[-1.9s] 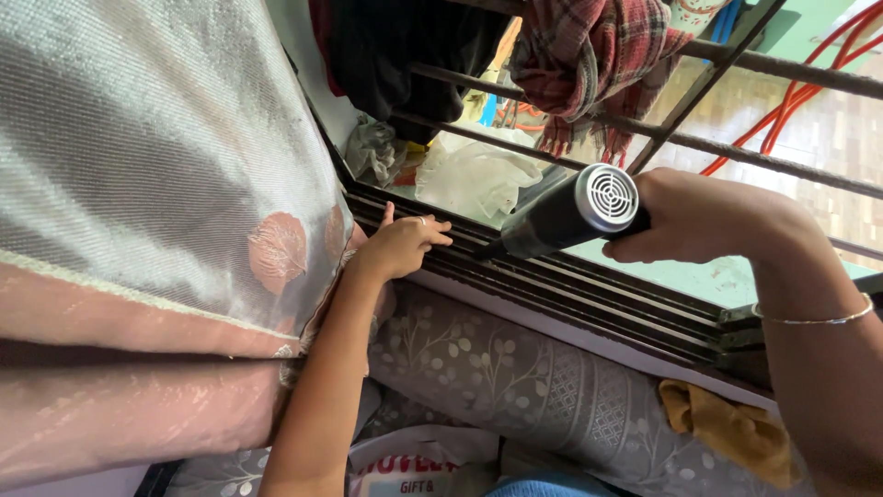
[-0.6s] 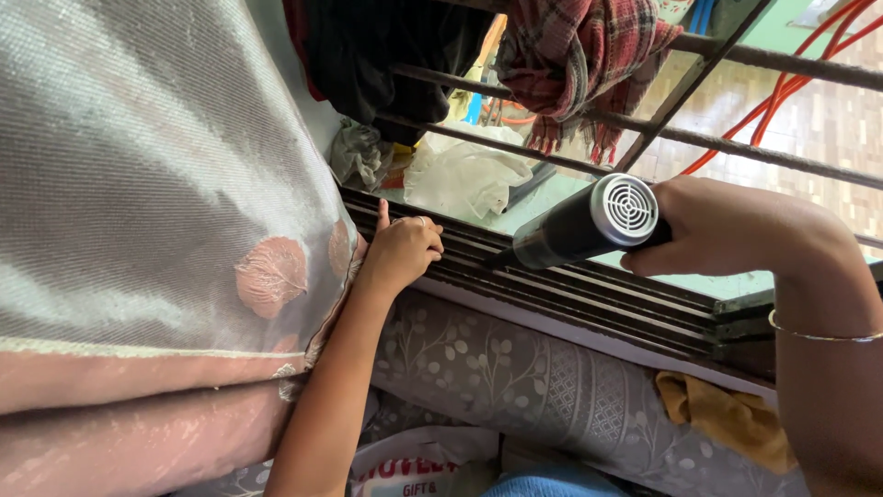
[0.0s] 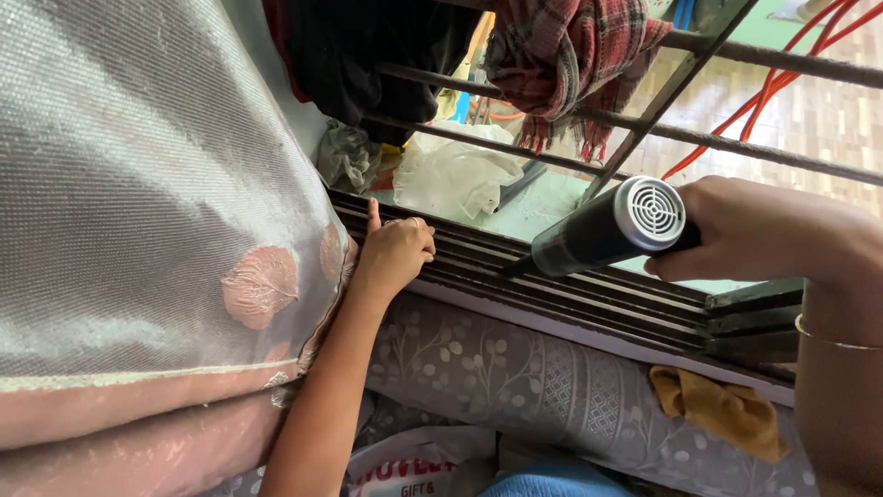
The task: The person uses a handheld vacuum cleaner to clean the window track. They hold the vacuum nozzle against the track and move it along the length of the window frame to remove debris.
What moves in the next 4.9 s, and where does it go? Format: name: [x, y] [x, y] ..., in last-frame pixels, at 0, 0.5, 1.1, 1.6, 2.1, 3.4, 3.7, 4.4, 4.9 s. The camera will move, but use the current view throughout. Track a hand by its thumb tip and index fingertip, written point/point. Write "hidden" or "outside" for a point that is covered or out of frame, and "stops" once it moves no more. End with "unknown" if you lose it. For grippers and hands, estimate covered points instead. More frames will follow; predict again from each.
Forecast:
black and silver handheld vacuum: [607, 231] [619, 242] [629, 240] [639, 248] [653, 260] [712, 288] [722, 302] [740, 316] [816, 349]
left hand: [432, 253]/[430, 256] [431, 253]/[431, 257] [509, 287]/[517, 241] [536, 292]/[538, 281] [550, 289]/[564, 274] [600, 309]/[611, 296] [626, 324]/[630, 313] [646, 328]/[641, 321] [661, 285]/[646, 257]
right hand: [659, 275]/[660, 248] [674, 290]/[667, 266] [682, 287]/[677, 261] [693, 301]/[698, 278] [720, 318]/[737, 293] [787, 356]/[795, 324] [836, 375]/[819, 335] [841, 400]/[850, 346] [805, 402]/[779, 324]

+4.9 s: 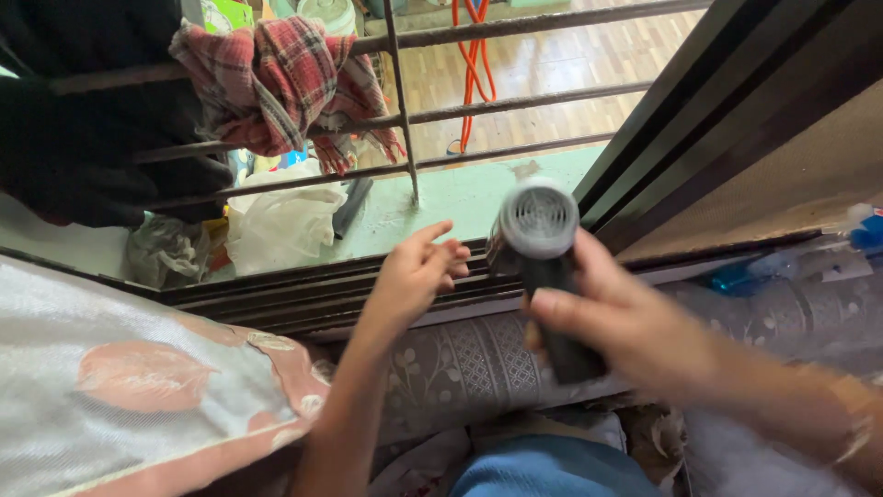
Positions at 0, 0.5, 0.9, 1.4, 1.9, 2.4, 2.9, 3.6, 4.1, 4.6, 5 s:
black and silver handheld vacuum: [538, 251] [417, 312] [463, 265] [471, 256] [461, 266] [444, 247] [466, 242] [469, 241] [447, 250] [419, 254] [377, 255]
left hand: [457, 245]/[450, 223] [431, 350]/[410, 276] [442, 312]/[448, 234] [448, 298]/[459, 228] [438, 291]/[464, 226] [424, 272]/[403, 250] [432, 261]/[417, 244] [426, 268]/[416, 250] [405, 267]/[399, 250] [367, 277]/[361, 256] [321, 286]/[316, 260]
right hand: [534, 301]/[520, 241] [398, 468]/[454, 329] [497, 381]/[496, 323] [523, 361]/[524, 311] [521, 272]/[530, 237] [519, 257]/[530, 236] [530, 264]/[545, 231] [559, 290]/[560, 273] [530, 275]/[524, 253] [486, 276]/[478, 256] [450, 284]/[442, 269]

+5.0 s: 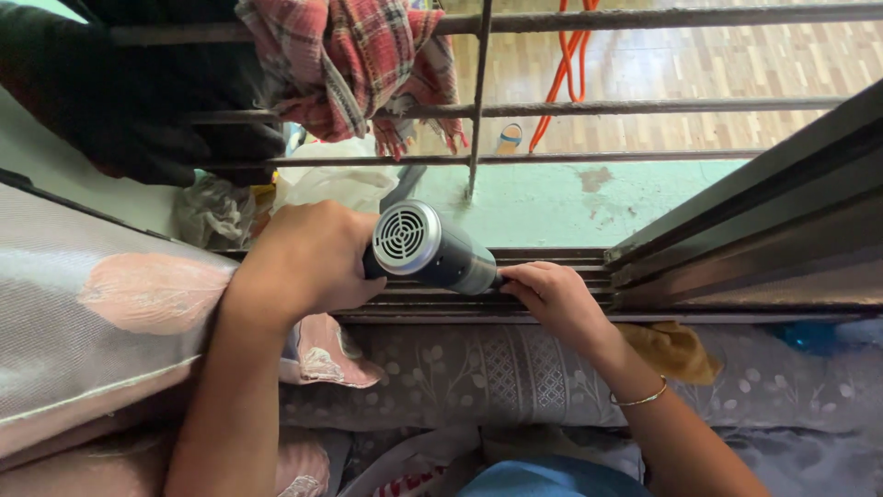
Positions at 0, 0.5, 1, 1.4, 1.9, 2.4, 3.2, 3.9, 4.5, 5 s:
black and silver handheld vacuum: [436, 250] [391, 250] [356, 254] [329, 251] [268, 261] [253, 265] [403, 244] [525, 249] [530, 267] [512, 271]
left hand: [379, 280]/[376, 251] [330, 280]/[330, 251] [289, 283]/[288, 258] [265, 281]/[258, 258] [197, 294]/[198, 268] [190, 296]/[192, 269] [352, 279]/[343, 249] [485, 255]/[479, 230] [484, 266]/[479, 245] [457, 276]/[462, 250]
right hand: [506, 288]/[499, 270] [471, 288]/[464, 272] [448, 289]/[442, 273] [424, 292]/[420, 276] [381, 298]/[376, 281] [375, 303]/[372, 281] [511, 282]/[505, 267] [618, 264]/[595, 261] [622, 272]/[595, 261] [621, 262]/[599, 251]

